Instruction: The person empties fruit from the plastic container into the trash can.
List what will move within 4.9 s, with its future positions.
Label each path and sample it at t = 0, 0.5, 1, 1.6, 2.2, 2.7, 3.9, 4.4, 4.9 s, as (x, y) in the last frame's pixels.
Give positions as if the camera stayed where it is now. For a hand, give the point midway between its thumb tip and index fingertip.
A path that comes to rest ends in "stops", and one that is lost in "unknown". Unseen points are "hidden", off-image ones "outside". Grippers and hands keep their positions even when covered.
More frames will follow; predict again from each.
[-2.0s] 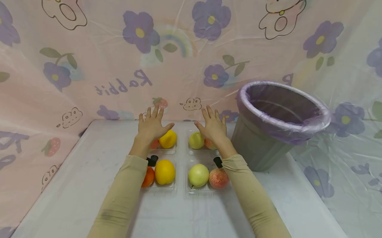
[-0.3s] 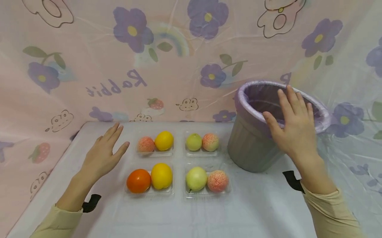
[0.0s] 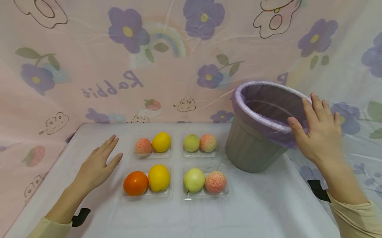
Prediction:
clear plastic container: (146, 182) (146, 182) (146, 182) (146, 182) (145, 184) (145, 184) (144, 178) (150, 162) (170, 139)
red-orange round fruit: (135, 183) (135, 183) (135, 183) (135, 183) (134, 187) (133, 187) (132, 181) (137, 165) (158, 142)
yellow citrus fruit: (159, 178) (159, 178) (159, 178) (159, 178) (158, 179) (157, 180) (157, 173) (163, 157) (183, 135)
left hand: (119, 147) (123, 161) (130, 167) (131, 168) (129, 167) (127, 166) (124, 159) (128, 143) (149, 118)
right hand: (302, 107) (311, 115) stops

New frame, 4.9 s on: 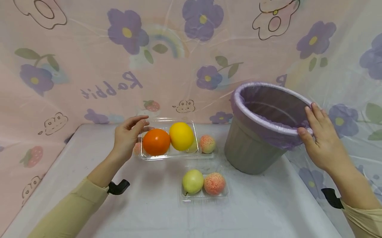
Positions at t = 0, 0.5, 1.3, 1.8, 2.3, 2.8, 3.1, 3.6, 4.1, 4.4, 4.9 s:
clear plastic container: (169, 139) (191, 117) (231, 81) (265, 79) (275, 92) (270, 92) (270, 90) (273, 87) (272, 82) (265, 81) (235, 82)
red-orange round fruit: (156, 142) (178, 120) (218, 81) (254, 77) (268, 92) (267, 100) hidden hidden hidden hidden hidden
yellow citrus fruit: (181, 136) (204, 116) (244, 78) (278, 79) (286, 92) (282, 96) hidden hidden hidden hidden hidden
left hand: (148, 119) (169, 94) (206, 54) (244, 48) (269, 61) (281, 73) (284, 68) (277, 64) (262, 55) (247, 52) (205, 66)

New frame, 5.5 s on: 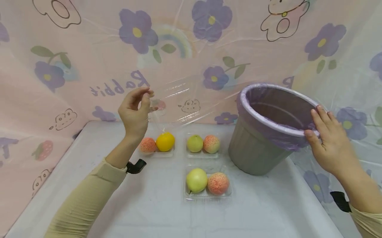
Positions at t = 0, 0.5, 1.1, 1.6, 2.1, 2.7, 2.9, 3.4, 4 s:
clear plastic container: (174, 103) (137, 132) (126, 164) (144, 182) (149, 183) stops
left hand: (149, 91) (107, 119) (102, 151) (129, 163) (136, 164) (136, 165) (136, 165) (131, 159) (130, 131)

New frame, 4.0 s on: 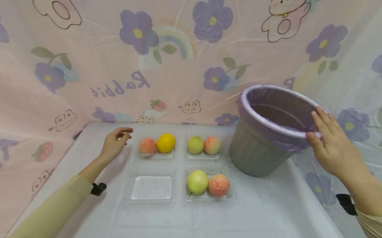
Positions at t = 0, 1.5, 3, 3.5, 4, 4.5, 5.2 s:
clear plastic container: (156, 146) (156, 146) (157, 145) (157, 144) (155, 136) (159, 122) (181, 107)
pink speckled peach: (147, 147) (147, 148) (148, 147) (147, 145) (146, 138) (150, 126) (171, 109)
yellow citrus fruit: (166, 143) (166, 143) (167, 143) (167, 142) (165, 134) (169, 120) (193, 107)
left hand: (131, 132) (145, 133) (147, 130) (147, 127) (142, 120) (142, 108) (162, 89)

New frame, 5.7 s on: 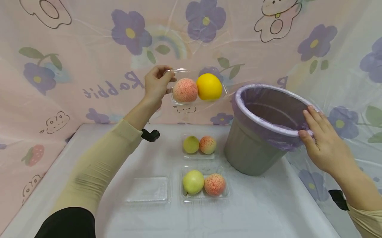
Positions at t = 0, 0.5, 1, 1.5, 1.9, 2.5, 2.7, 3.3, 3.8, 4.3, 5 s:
clear plastic container: (197, 88) (225, 75) (257, 78) (276, 89) (272, 94) (273, 93) (272, 90) (277, 88) (269, 81) (241, 78) (185, 107)
pink speckled peach: (185, 91) (211, 77) (245, 79) (266, 90) (265, 97) (267, 101) (272, 110) hidden hidden hidden hidden
yellow citrus fruit: (209, 87) (236, 74) (269, 78) (288, 89) (282, 97) (284, 99) (286, 117) hidden hidden hidden hidden
left hand: (174, 70) (199, 55) (233, 54) (258, 61) (266, 68) (278, 75) (276, 72) (267, 60) (245, 57) (214, 62) (172, 90)

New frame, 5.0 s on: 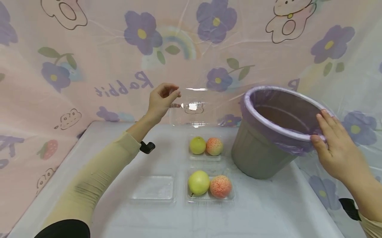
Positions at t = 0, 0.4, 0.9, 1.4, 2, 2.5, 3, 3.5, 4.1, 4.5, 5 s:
clear plastic container: (193, 107) (177, 121) (163, 133) (157, 142) (158, 148) stops
left hand: (181, 90) (164, 104) (152, 116) (147, 124) (148, 131) (146, 131) (148, 122) (174, 131) (199, 153) (204, 164) (203, 168)

